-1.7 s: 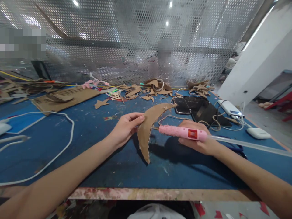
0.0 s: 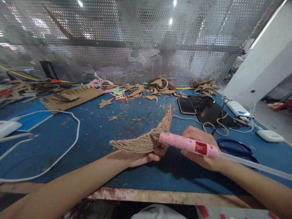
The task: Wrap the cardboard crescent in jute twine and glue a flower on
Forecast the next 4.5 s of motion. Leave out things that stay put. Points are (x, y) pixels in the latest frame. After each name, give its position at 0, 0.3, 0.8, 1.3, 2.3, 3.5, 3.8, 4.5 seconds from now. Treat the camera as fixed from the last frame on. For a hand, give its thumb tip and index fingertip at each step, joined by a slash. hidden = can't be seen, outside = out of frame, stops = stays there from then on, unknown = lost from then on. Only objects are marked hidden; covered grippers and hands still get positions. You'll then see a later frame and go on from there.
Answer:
twine-covered cardboard crescent: (146, 143) (147, 143) (147, 143) (147, 141) (134, 118) (129, 120) (134, 109) (150, 134)
pink hot glue gun: (189, 145) (190, 146) (190, 150) (189, 157) (190, 100) (142, 95) stops
left hand: (161, 142)/(162, 141) (162, 143)/(161, 142) (163, 144)/(164, 142) (162, 144)/(163, 144) (139, 113)/(142, 114) (126, 111)/(128, 107) (125, 121)/(131, 116) (143, 144)/(151, 147)
right hand: (182, 149)/(180, 147) (183, 151)/(181, 147) (187, 146)/(181, 144) (191, 144)/(184, 145) (184, 106)/(183, 108) (164, 128)/(165, 129) (163, 126)/(167, 129) unknown

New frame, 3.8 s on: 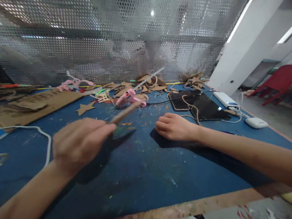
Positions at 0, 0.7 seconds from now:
twine-covered cardboard crescent: (122, 115) (145, 142)
left hand: (111, 133)/(119, 124) (138, 156)/(148, 158)

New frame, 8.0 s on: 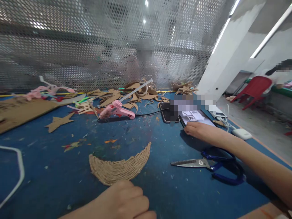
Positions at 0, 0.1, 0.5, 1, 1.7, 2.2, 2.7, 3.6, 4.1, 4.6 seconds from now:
right hand: (187, 133)/(188, 137) (187, 133)/(187, 136) (187, 133)/(187, 135) (188, 119)/(187, 120) (175, 117)/(174, 112) (179, 113)/(178, 109) (177, 113)/(177, 108) (153, 186)/(151, 188) (155, 188)/(164, 191) (169, 206)/(160, 185)

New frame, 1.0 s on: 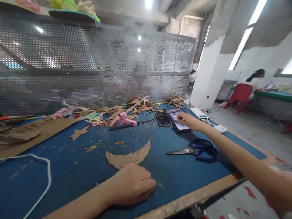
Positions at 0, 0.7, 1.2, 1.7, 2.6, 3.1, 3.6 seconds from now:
left hand: (154, 185)/(149, 190) (155, 186)/(149, 190) (155, 186)/(151, 189) (154, 185)/(151, 193) (149, 141)/(159, 143) (152, 143)/(159, 146) (156, 143)/(160, 148)
right hand: (177, 121)/(177, 122) (169, 122)/(168, 118) (171, 118)/(170, 115) (170, 118)/(169, 114) (152, 161)/(151, 163) (154, 162)/(159, 162) (159, 157)/(155, 152)

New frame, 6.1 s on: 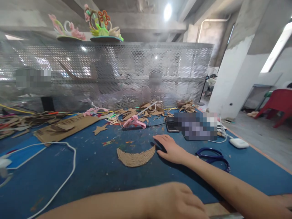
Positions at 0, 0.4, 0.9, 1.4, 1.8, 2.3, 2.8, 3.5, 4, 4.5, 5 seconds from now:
twine-covered cardboard crescent: (136, 159) (145, 156) (145, 156) (145, 154) (150, 142) (148, 143) (134, 151) (140, 158) (146, 160) (151, 168) (151, 168)
right hand: (160, 152)/(153, 139) (158, 152)/(152, 143) (156, 156)/(155, 142) (156, 149)/(157, 144) (167, 136)/(166, 133) (164, 139)/(164, 136) (156, 151)/(158, 146) (158, 145)/(161, 143) (164, 134)/(166, 137) (165, 132)/(170, 144) (160, 138)/(165, 149)

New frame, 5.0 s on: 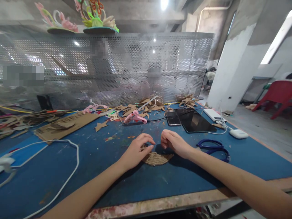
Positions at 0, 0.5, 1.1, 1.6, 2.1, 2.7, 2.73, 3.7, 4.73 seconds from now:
blue-handled scissors: (211, 148) (211, 148) (211, 148) (211, 148) (211, 148) (211, 148) (211, 148) (211, 148) (203, 149)
left hand: (153, 146)/(155, 146) (155, 147)/(157, 139) (154, 145)/(154, 148) (157, 143)/(156, 148) (161, 149)/(157, 152) (160, 148)/(158, 152) (160, 148)/(157, 151) (159, 153)/(153, 153) (182, 180)/(181, 185)
right hand: (162, 131)/(166, 141) (157, 141)/(157, 143) (155, 146)/(155, 149) (160, 140)/(157, 140) (158, 152)/(156, 153) (157, 149)/(159, 151) (157, 149)/(159, 151) (159, 152)/(160, 155) (211, 144)/(199, 138)

